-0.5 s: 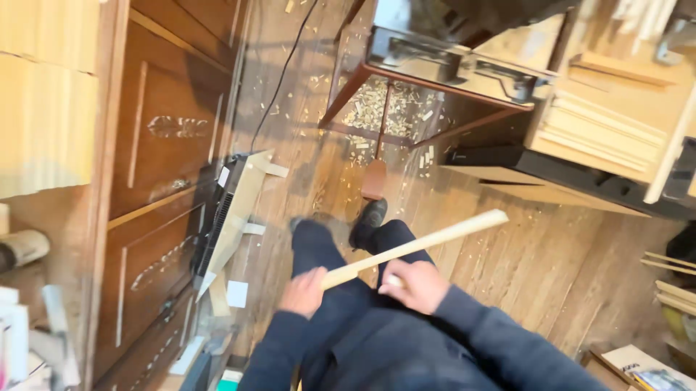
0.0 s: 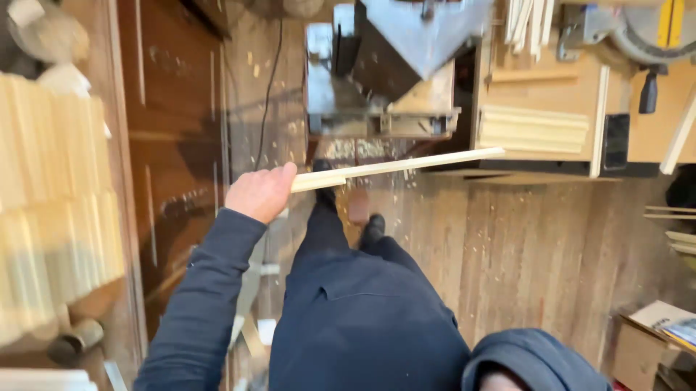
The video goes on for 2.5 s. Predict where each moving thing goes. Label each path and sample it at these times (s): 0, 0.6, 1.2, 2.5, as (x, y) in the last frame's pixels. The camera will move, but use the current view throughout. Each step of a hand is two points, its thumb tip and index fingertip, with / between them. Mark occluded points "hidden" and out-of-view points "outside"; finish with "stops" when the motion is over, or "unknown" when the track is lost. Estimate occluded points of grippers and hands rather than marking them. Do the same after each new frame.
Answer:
long pale wooden strip: (386, 166) (369, 130) (360, 135) (325, 142)
left hand: (286, 180)/(283, 175) (275, 147)/(275, 134) (274, 149)/(280, 123) (247, 148)/(242, 141)
right hand: (499, 387)/(486, 356) (425, 268)/(409, 246) (335, 155)/(320, 135) (331, 159)/(311, 139)

